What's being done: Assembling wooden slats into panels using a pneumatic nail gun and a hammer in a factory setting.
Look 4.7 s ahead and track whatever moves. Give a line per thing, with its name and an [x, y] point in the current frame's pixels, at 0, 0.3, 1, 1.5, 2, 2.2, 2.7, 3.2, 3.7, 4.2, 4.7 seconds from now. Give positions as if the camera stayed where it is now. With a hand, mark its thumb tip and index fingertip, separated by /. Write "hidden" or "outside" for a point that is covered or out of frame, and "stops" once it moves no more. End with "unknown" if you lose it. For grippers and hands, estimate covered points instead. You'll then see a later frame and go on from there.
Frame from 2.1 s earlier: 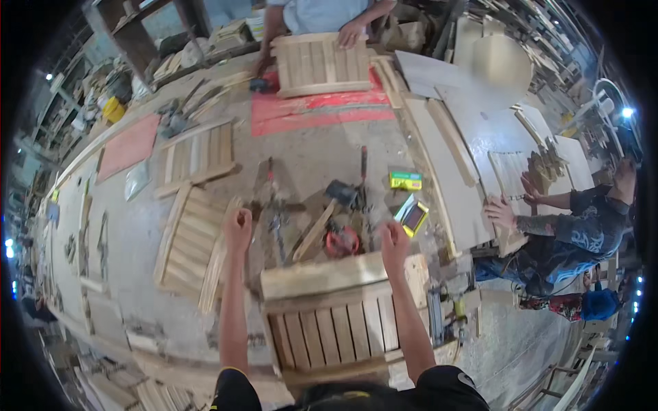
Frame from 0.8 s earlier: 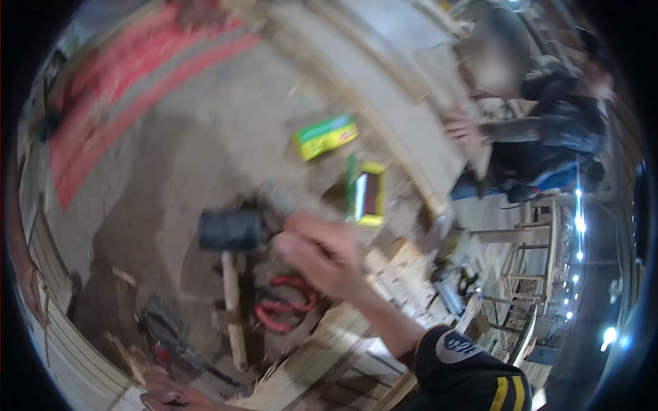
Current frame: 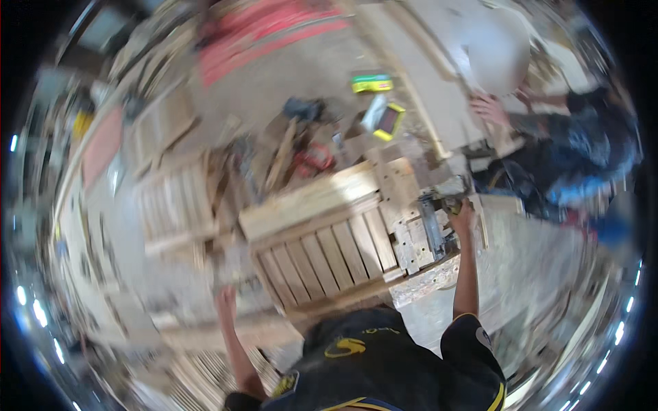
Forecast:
pneumatic nail gun: [442, 213] [431, 213] [385, 229] [359, 236] [303, 252] [293, 257] [286, 259] [291, 264] [267, 268] [286, 295] [305, 324]
metal push clamp with lever: [242, 296] [231, 289] [230, 294] [229, 296] [227, 299] [226, 300] [227, 299] [227, 300] [225, 301] stops
left hand: [232, 293]/[225, 289] [233, 283]/[234, 285] [227, 285]/[230, 284] stops
right hand: [448, 211]/[457, 198] [442, 207]/[444, 205] [385, 217]/[388, 222] [362, 227]/[365, 230] [307, 242]/[314, 240] [297, 248]/[305, 245] [296, 235]/[307, 238] [301, 241]/[311, 244] [277, 249]/[288, 249] [306, 292]/[316, 286] [325, 329]/[312, 307]

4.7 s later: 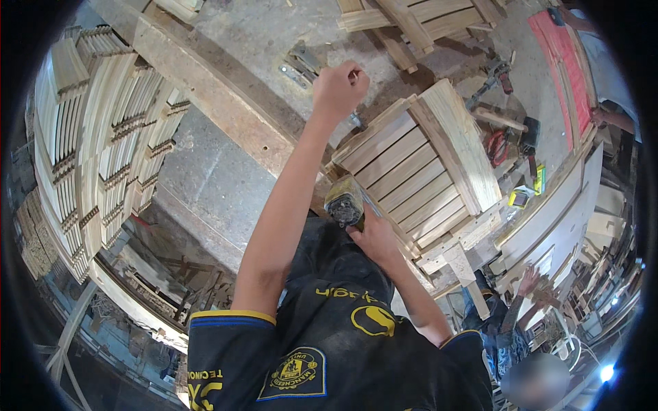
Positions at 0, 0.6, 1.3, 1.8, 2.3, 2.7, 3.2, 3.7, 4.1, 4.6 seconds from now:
pneumatic nail gun: [347, 206] [369, 230] [386, 246] [397, 260] [408, 274] [416, 274] [414, 274] [436, 285] [464, 272] [468, 282]
red-handled toggle clamp: [524, 159] [524, 159] [524, 159] [524, 159] [524, 159] [524, 159] [524, 159] [524, 159] [524, 159] [527, 176]
metal push clamp with lever: [314, 74] [316, 79] [321, 80] [326, 81] [325, 83] [327, 83] [329, 85] [323, 86] [340, 83] [309, 63]
left hand: [362, 75]/[359, 76] [358, 72]/[354, 74] [353, 67]/[351, 67] [350, 67]/[348, 68] [346, 63]/[343, 64] [346, 62]/[343, 66] [343, 61]/[340, 65] [330, 62]/[328, 64] [314, 101]/[308, 91] [480, 65]/[485, 89]
right hand: [349, 228]/[366, 199] [365, 250]/[382, 226] [380, 266]/[397, 245] [392, 275]/[406, 258] [399, 285]/[413, 270] [405, 283]/[419, 270] [402, 282]/[416, 271] [424, 280]/[424, 279] [462, 272]/[458, 273] [530, 177]/[523, 164]

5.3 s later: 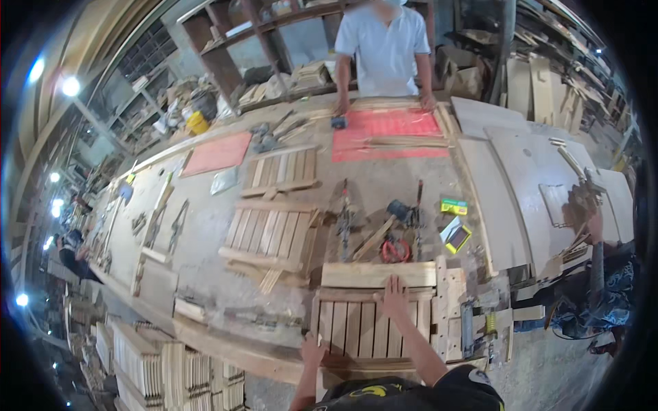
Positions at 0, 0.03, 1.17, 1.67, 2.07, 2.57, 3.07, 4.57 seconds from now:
slatted wooden panel: [368, 329] [366, 328] [364, 318] [376, 332] [310, 361] [231, 409] outside outside
left hand: [315, 338]/[304, 331] [317, 340]/[306, 333] [316, 319]/[308, 320] [335, 319]/[329, 317] [238, 397]/[243, 382] outside outside unknown
right hand: [373, 296]/[388, 278] [373, 296]/[388, 277] [433, 369]/[438, 361] [450, 359]/[448, 352] [399, 334]/[390, 329] [278, 377]/[282, 366] [127, 387]/[127, 382] outside

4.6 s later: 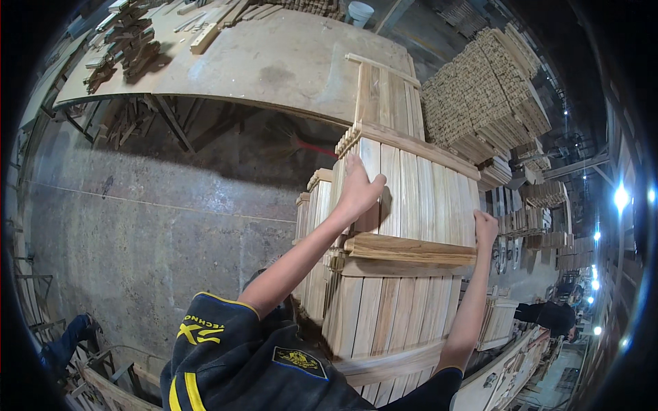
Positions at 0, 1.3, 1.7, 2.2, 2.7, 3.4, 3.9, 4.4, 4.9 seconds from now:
slatted wooden panel: [419, 195] [412, 203] [406, 201] [414, 204] [414, 201] [416, 197] [412, 191] [416, 192] [409, 196]
left hand: [379, 176]/[355, 155] [342, 251]/[341, 228] [339, 251]/[339, 231] [343, 246]/[333, 227] [349, 251]/[336, 247] [349, 254]/[347, 250] [351, 248]/[346, 242] [375, 207]/[364, 209] [379, 219]/[356, 226]
right hand: [478, 211]/[479, 214] [481, 271]/[480, 255] [470, 266]/[475, 248] [475, 269]/[484, 259] [471, 267]/[471, 267] [476, 266]/[478, 266] [475, 259]/[477, 262] [475, 214]/[476, 212] [479, 232]/[480, 232]

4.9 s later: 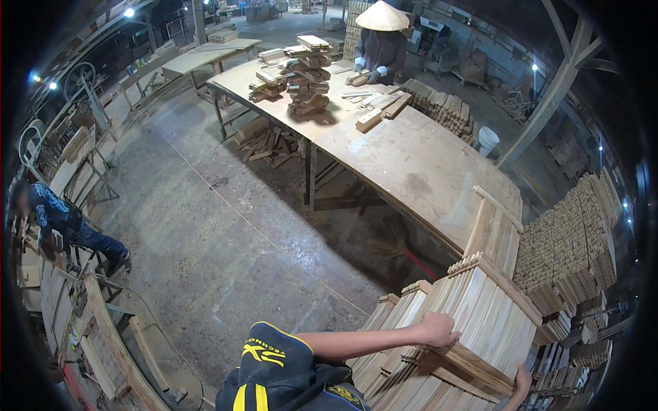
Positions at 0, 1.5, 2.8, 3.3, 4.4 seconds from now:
left hand: [461, 332]/[439, 333] [427, 346]/[430, 328] [431, 351]/[438, 333] [424, 347]/[434, 332] [424, 347]/[435, 331]
right hand: [524, 369]/[525, 370] [512, 383]/[513, 373] [508, 396]/[520, 381] stops

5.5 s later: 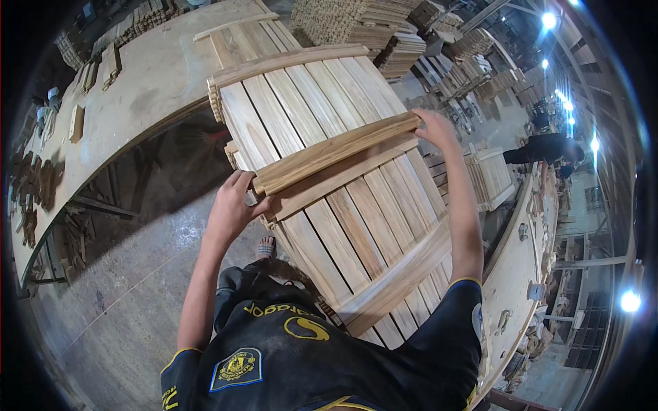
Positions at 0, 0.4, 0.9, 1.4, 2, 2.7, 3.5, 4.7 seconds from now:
right hand: [419, 131]/[415, 109] [418, 129]/[414, 110] [417, 129]/[413, 111] [414, 130]/[410, 113] [416, 128]/[410, 108] [418, 124]/[411, 107] [409, 109]/[409, 114] [410, 111]/[412, 115]

